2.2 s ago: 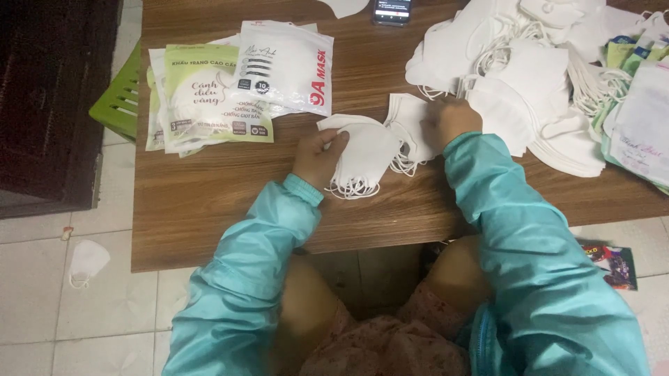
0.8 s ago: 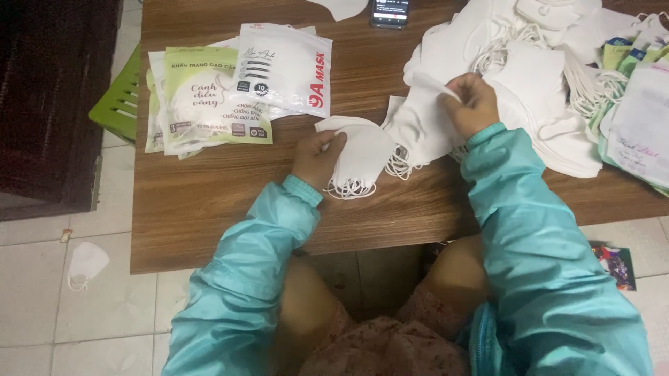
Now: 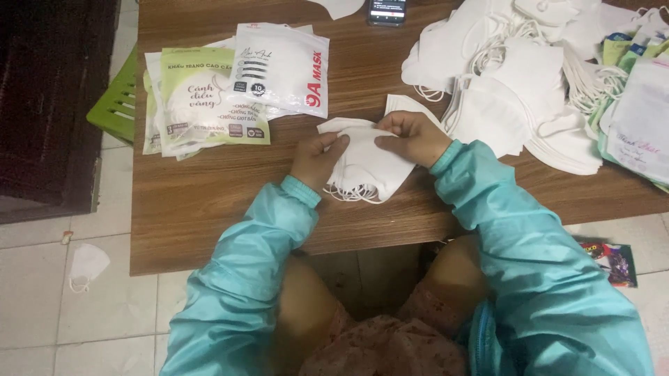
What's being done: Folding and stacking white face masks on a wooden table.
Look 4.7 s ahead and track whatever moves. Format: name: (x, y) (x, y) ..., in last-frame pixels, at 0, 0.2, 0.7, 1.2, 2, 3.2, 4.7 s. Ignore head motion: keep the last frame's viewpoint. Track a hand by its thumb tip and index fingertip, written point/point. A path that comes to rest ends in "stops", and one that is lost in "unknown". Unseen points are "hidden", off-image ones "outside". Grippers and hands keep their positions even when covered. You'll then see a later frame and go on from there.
right hand: (378, 142)/(374, 135) (373, 143)/(370, 136) (411, 134)/(422, 102) (411, 134)/(423, 101) (417, 132)/(428, 111) (417, 135)/(418, 113) (413, 141)/(408, 122)

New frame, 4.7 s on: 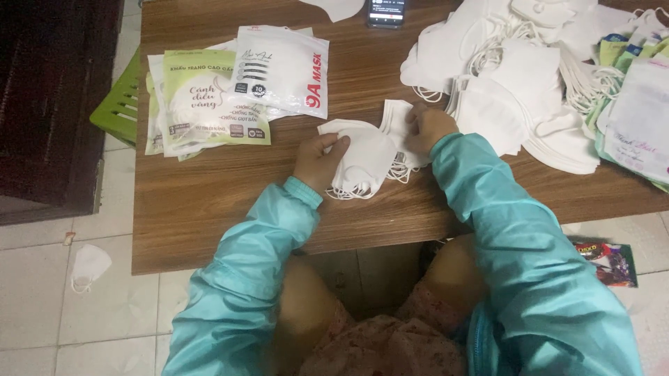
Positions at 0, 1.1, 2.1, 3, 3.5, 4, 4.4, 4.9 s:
stack of white face masks: (362, 156) (359, 155) (344, 149) (354, 151) (349, 144) (350, 147) (355, 150) (356, 150)
small pile of white face masks: (402, 136) (402, 136) (402, 136) (402, 136) (404, 141) (408, 145) (465, 114) (467, 116)
white face mask: (408, 134) (413, 147) (390, 173) (375, 165) hidden hidden hidden hidden
left hand: (344, 138)/(347, 140) (344, 136)/(347, 139) (341, 134)/(340, 134) (355, 140)/(356, 141) (339, 133)/(339, 129) (337, 135)/(337, 133) (344, 138)/(349, 138) (343, 140)/(347, 138)
right hand: (412, 142)/(408, 123) (411, 142)/(416, 123) (384, 154)/(382, 147) (372, 144)/(372, 140) (401, 144)/(414, 108) (402, 145)/(408, 114) (482, 110)/(495, 75) (483, 109)/(498, 92)

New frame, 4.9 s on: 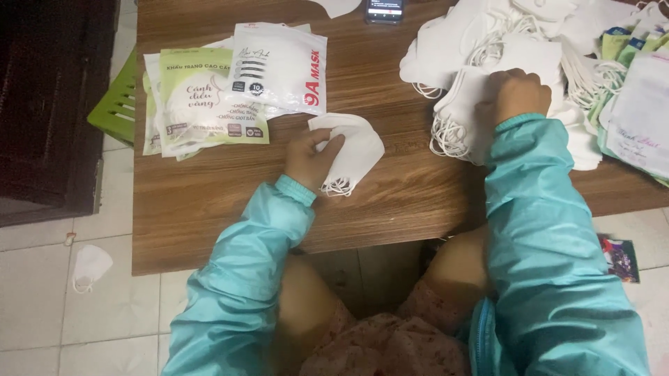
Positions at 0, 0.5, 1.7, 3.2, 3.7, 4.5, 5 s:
white face mask: hidden (463, 93) (375, 166) hidden hidden hidden hidden
white face mask: hidden hidden hidden hidden (461, 100) (384, 161) (375, 166)
left hand: (340, 138)/(344, 136) (343, 137)/(344, 135) (355, 139)/(355, 141) (346, 138)/(350, 138) (348, 138)/(350, 138) (345, 132)/(345, 132) (351, 136)/(351, 137)
right hand: (483, 105)/(498, 88) (479, 75)/(486, 72) (368, 146)/(369, 141) (476, 108)/(496, 88) (482, 81)/(489, 76) (384, 143)/(386, 139) (373, 149)/(373, 144)

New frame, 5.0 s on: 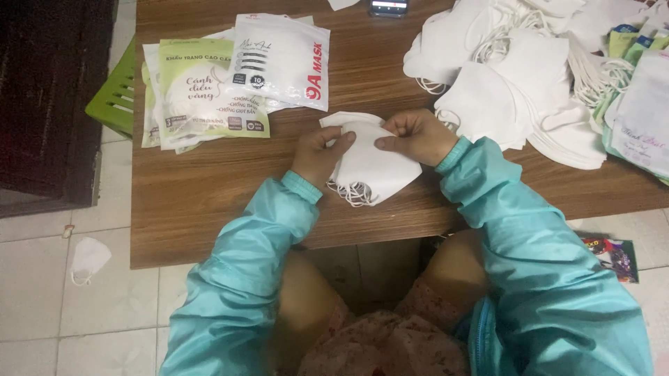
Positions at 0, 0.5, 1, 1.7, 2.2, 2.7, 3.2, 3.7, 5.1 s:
stack of white face masks: (353, 146) (354, 149) (368, 152) (367, 151) (350, 145) (352, 146) (355, 150) (368, 151) (368, 151)
white face mask: hidden hidden hidden (461, 100) (399, 145) (383, 160) (379, 161) hidden hidden
right hand: (376, 145)/(376, 141) (370, 149)/(373, 144) (466, 91)/(480, 76) (483, 81)/(485, 75) (405, 119)/(406, 111) (384, 138)/(385, 132) (379, 138)/(381, 133) (434, 101)/(439, 90) (484, 98)/(504, 83)

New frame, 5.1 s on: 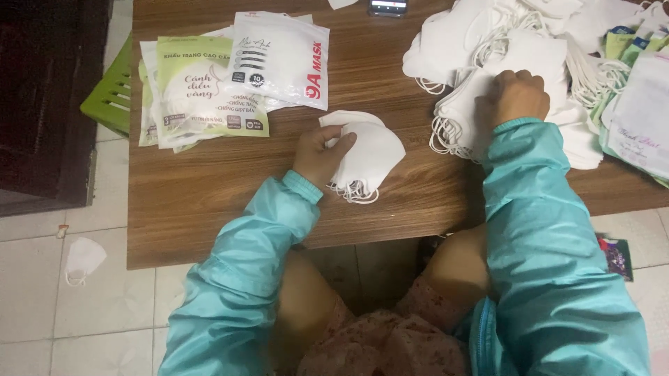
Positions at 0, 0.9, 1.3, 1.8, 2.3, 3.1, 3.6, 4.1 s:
stack of white face masks: (367, 151) (364, 154) (348, 154) (352, 154) (354, 154) (371, 158) (366, 156) (353, 156)
white face mask: hidden (427, 123) (387, 163) (383, 169) (379, 169) hidden hidden hidden
white face mask: hidden hidden hidden hidden hidden hidden (428, 121) (387, 164)
right hand: (482, 99)/(501, 84) (436, 101)/(440, 96) (382, 145)/(385, 141) (371, 152)/(373, 148) (369, 149)/(372, 144) (486, 101)/(490, 84) (444, 99)/(448, 89) (388, 139)/(388, 133)

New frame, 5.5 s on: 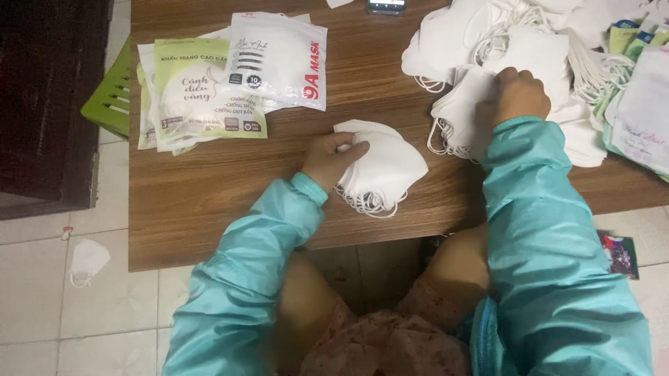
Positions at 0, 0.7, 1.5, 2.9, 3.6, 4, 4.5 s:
stack of white face masks: (383, 165) (365, 150) (356, 136) (336, 132) stops
small pile of white face masks: (464, 111) (464, 111) (464, 111) (457, 105) (446, 111) stops
white face mask: hidden hidden hidden (394, 118) (374, 140) (360, 173) (367, 176)
left hand: (366, 145)/(367, 141) (350, 130)/(350, 130) (331, 120)/(329, 106) (317, 119)/(317, 110) (311, 118)/(312, 107) (309, 117)/(311, 105) (313, 119)/(316, 109)
right hand: (484, 106)/(503, 83) (494, 101)/(500, 80) (465, 91)/(475, 75) (484, 100)/(492, 73) (349, 166)/(348, 160) (355, 168)/(352, 140) (365, 173)/(362, 150)

